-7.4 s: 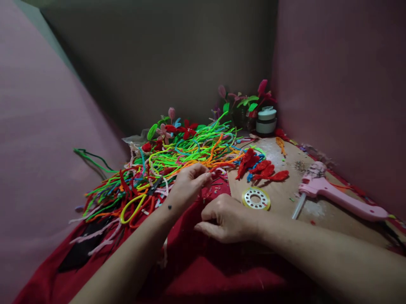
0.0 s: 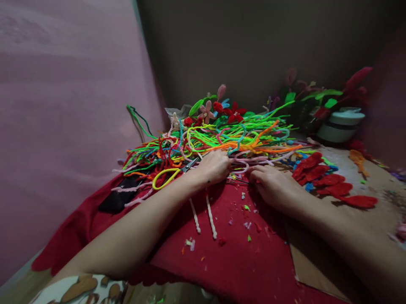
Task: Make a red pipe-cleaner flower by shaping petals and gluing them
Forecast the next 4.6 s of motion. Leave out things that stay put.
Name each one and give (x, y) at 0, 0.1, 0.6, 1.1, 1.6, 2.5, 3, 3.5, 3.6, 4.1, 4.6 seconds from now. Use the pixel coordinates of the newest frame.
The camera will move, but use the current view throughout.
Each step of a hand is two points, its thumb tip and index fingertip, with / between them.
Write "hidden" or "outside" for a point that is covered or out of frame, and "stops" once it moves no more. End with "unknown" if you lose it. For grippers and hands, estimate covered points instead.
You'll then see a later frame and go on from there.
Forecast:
green wire stem with pale stamens: hidden hidden (260, 162) (262, 162) (264, 198) (265, 214) (272, 211) (262, 176) (263, 172) stops
left hand: (228, 167)/(228, 170) (227, 166)/(228, 167) (238, 166)/(237, 168) (250, 176)/(252, 172) (240, 159)/(243, 160) (237, 160)/(237, 164) (241, 161)/(231, 170) (270, 185)/(271, 188) (269, 184)/(270, 191) (265, 182)/(272, 186) (264, 180)/(269, 188)
right hand: (258, 181)/(252, 186) (259, 181)/(251, 185) (276, 162)/(273, 146) (271, 152)/(270, 153) (267, 157)/(265, 162) (256, 171)/(257, 177) (259, 163)/(258, 168) (271, 153)/(272, 156) (273, 151)/(275, 154) (273, 158)/(278, 155) (273, 155)/(279, 154)

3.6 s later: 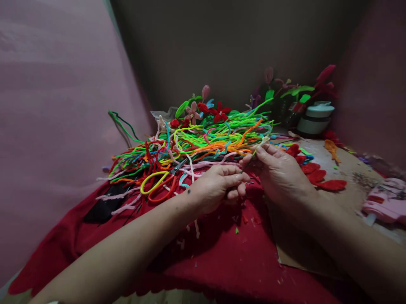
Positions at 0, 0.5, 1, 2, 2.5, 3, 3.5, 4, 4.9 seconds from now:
green wire stem with pale stamens: (244, 167) (248, 168) (247, 166) (247, 164) (248, 161) (245, 191) (221, 181) (222, 173) (236, 173)
left hand: (250, 178)/(252, 184) (248, 177)/(254, 180) (247, 175)/(252, 182) (246, 181)/(246, 190) (247, 180)/(246, 189) (242, 160)/(244, 166) (228, 160)/(230, 162) (237, 170)/(235, 174) (257, 162)/(260, 163)
right hand: (252, 147)/(255, 150) (255, 154)/(258, 150) (254, 150)/(259, 149) (248, 151)/(253, 154) (248, 150)/(250, 154) (240, 169)/(239, 180) (301, 173)/(297, 173) (298, 155)/(286, 146) (328, 142)/(309, 134)

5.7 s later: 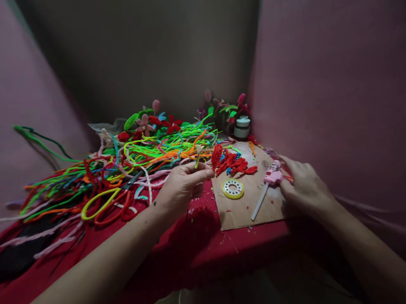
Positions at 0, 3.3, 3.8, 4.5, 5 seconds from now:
green wire stem with pale stamens: (194, 180) (156, 179) (161, 182) (170, 196) (173, 193)
pink hot glue gun: (284, 176) (190, 169) (267, 171) (271, 180) (273, 187)
red pipe-cleaner petal: (216, 155) (173, 155) (177, 154) (190, 160) (194, 174)
left hand: (215, 172)/(211, 173) (170, 165)/(168, 171) (173, 166)/(171, 169) (185, 173)/(183, 177) (191, 180)/(189, 187)
right hand: (278, 174)/(273, 154) (194, 175)/(175, 161) (262, 181)/(264, 174) (227, 184)/(224, 182) (198, 168)/(197, 173)

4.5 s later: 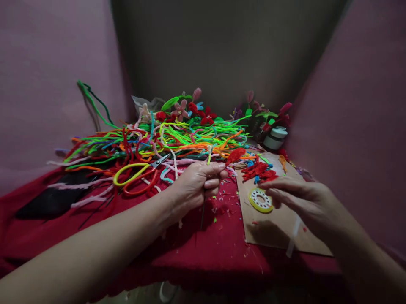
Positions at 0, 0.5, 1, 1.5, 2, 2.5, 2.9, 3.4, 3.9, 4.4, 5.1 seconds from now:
green wire stem with pale stamens: (206, 186) (213, 184) (216, 182) (204, 168) (210, 167) (218, 170) (223, 173) (225, 174) (226, 176) (228, 176) (228, 172)
pink hot glue gun: (316, 204) (321, 213) stops
red pipe-cleaner petal: (235, 155) (241, 172) (241, 173) (245, 162) (243, 162) (235, 165) (237, 167) (238, 166) (239, 165) (241, 163) (243, 155)
left hand: (226, 168)/(223, 171) (236, 177)/(232, 183) (239, 177)/(234, 185) (220, 160)/(225, 170) (224, 162)/(222, 167) (227, 166)/(228, 173) (231, 171)/(230, 171) (233, 172)/(235, 175) (234, 172)/(234, 178) (236, 166)/(240, 177) (234, 166)/(237, 174)
right hand: (272, 193)/(264, 190) (246, 166)/(243, 172) (244, 169)/(245, 172) (250, 159)/(247, 163) (248, 158)/(248, 163) (238, 162)/(236, 165) (237, 164)/(237, 168) (239, 164)/(240, 167) (239, 164)/(244, 169) (240, 161)/(247, 168) (253, 154)/(245, 162)

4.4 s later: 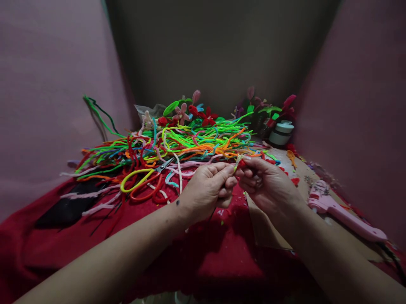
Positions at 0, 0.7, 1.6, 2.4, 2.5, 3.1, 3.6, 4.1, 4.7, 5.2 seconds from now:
green wire stem with pale stamens: (231, 177) (230, 173) (218, 176) (235, 190) (235, 190) (227, 174) (220, 168) (200, 157) (203, 159) (203, 160)
pink hot glue gun: (338, 210) (338, 210) hidden hidden hidden (331, 201) (375, 177) (276, 157) (267, 163) (266, 164)
red pipe-cleaner petal: (244, 162) (245, 153) (229, 143) (253, 154) (253, 153) (239, 136) (230, 132) (203, 122) (210, 126) (211, 127)
red pipe-cleaner petal: hidden hidden hidden (263, 171) (262, 171) (259, 155) (246, 148) (220, 136) (224, 140) (224, 142)
left hand: (239, 165)/(244, 177) (237, 166)/(240, 174) (225, 157)/(229, 159) (240, 170)/(246, 179) (240, 169)/(246, 179) (229, 158)/(233, 164) (224, 151)/(227, 159) (204, 137)/(206, 145) (209, 142)/(210, 150) (210, 143)/(212, 150)
right hand: (243, 160)/(251, 167) (256, 152)/(249, 161) (297, 179)/(293, 184) (265, 161)/(264, 159) (265, 159)/(264, 158) (333, 211)/(323, 200) (338, 185)/(323, 171) (265, 165)/(257, 157) (258, 173)/(251, 176) (256, 172)/(252, 181)

